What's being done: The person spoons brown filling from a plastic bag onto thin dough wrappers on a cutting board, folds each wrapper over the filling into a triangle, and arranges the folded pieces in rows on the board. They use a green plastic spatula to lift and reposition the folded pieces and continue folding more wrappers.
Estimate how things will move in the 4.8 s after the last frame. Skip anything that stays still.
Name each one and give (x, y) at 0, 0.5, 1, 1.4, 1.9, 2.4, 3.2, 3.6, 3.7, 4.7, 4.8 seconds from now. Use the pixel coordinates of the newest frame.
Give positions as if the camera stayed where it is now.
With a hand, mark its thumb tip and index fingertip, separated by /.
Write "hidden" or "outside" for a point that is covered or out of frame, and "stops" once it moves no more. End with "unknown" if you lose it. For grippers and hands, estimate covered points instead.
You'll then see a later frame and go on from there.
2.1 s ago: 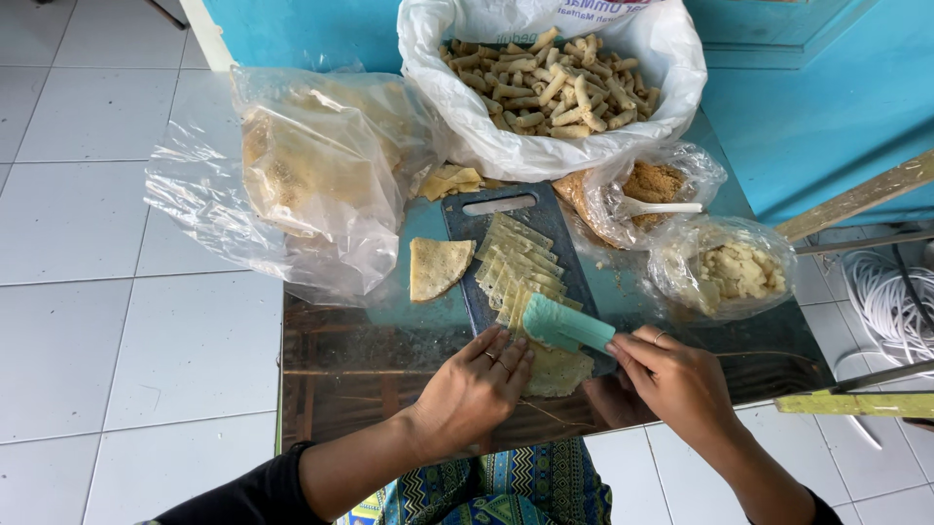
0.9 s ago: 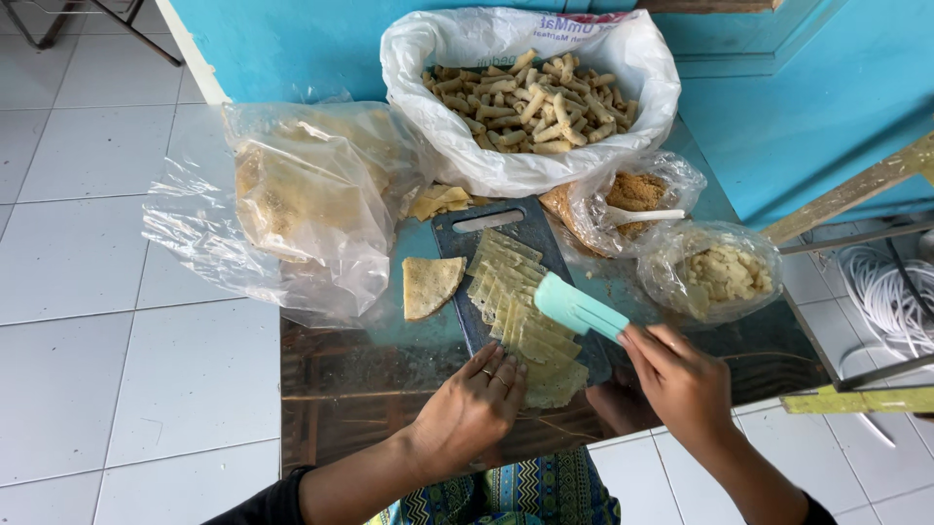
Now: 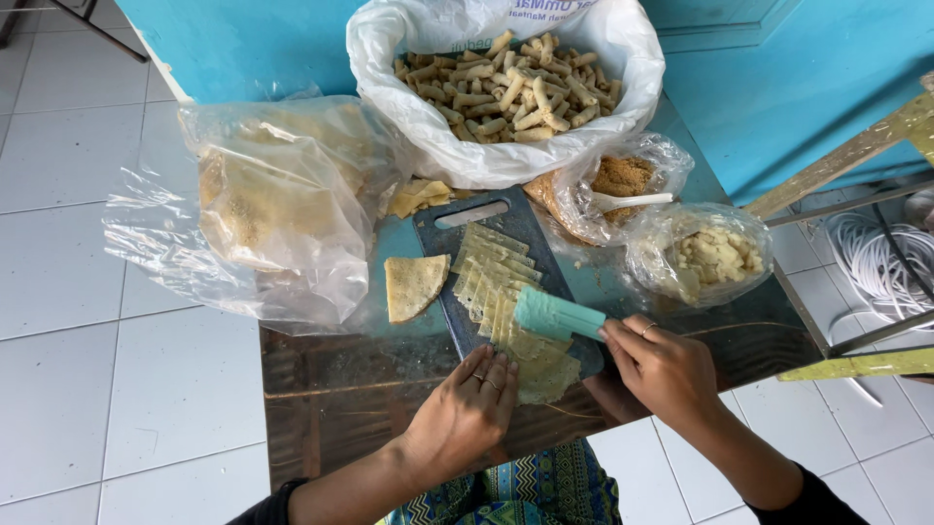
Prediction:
green plastic spatula: (581, 321) (605, 285) (580, 297) (598, 278) (583, 257) (592, 259) (593, 264) (558, 255) (556, 252) (635, 244) (700, 250)
left hand: (487, 404)/(508, 363) (488, 402)/(510, 363) (492, 403)/(508, 367) (492, 399)/(508, 367) (493, 401)/(508, 369) (493, 403)/(507, 369) (495, 401)/(508, 369) (495, 401)/(508, 370) (495, 403)/(508, 371) (506, 406)/(522, 366) (509, 412)/(527, 369)
right hand: (608, 338)/(608, 323) (630, 309)/(630, 299) (610, 313)/(611, 303) (626, 300)/(627, 291) (612, 278)/(613, 271) (618, 283)/(623, 278) (620, 283)/(623, 280) (582, 266)/(587, 257) (577, 262)/(581, 254) (672, 274)/(669, 261) (730, 293)/(730, 276)

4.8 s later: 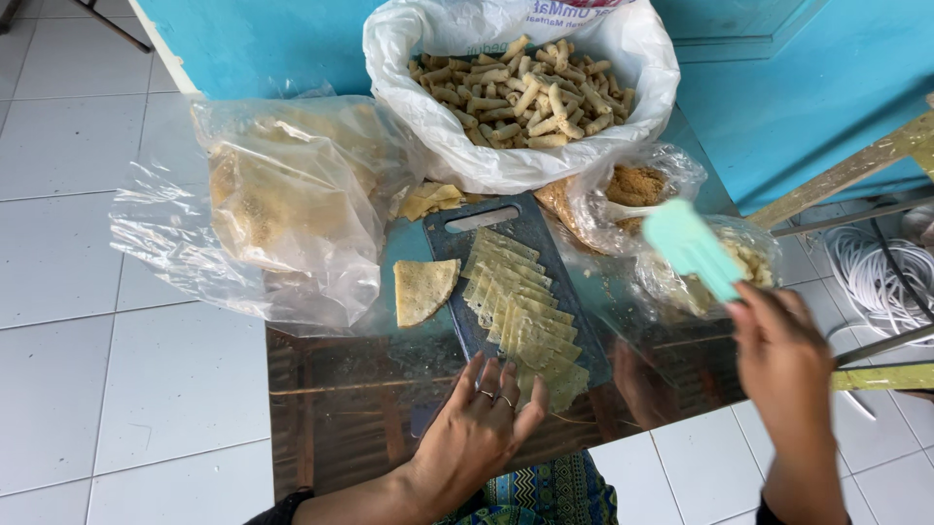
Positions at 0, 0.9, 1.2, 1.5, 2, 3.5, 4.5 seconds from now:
green plastic spatula: (709, 262) (640, 297) (616, 336) (647, 277) (679, 251) (759, 301) (779, 348)
left hand: (513, 419)/(533, 377) (506, 475)/(524, 373) (508, 441)/(514, 378) (510, 474)/(512, 384) (495, 426)/(514, 378) (500, 440)/(510, 382) (499, 425)/(512, 385)
right hand: (738, 307)/(739, 290) (667, 323)/(668, 310) (654, 362)/(655, 343) (626, 323)/(638, 297) (661, 279)/(664, 268) (779, 339)/(794, 332) (640, 224)/(652, 209)

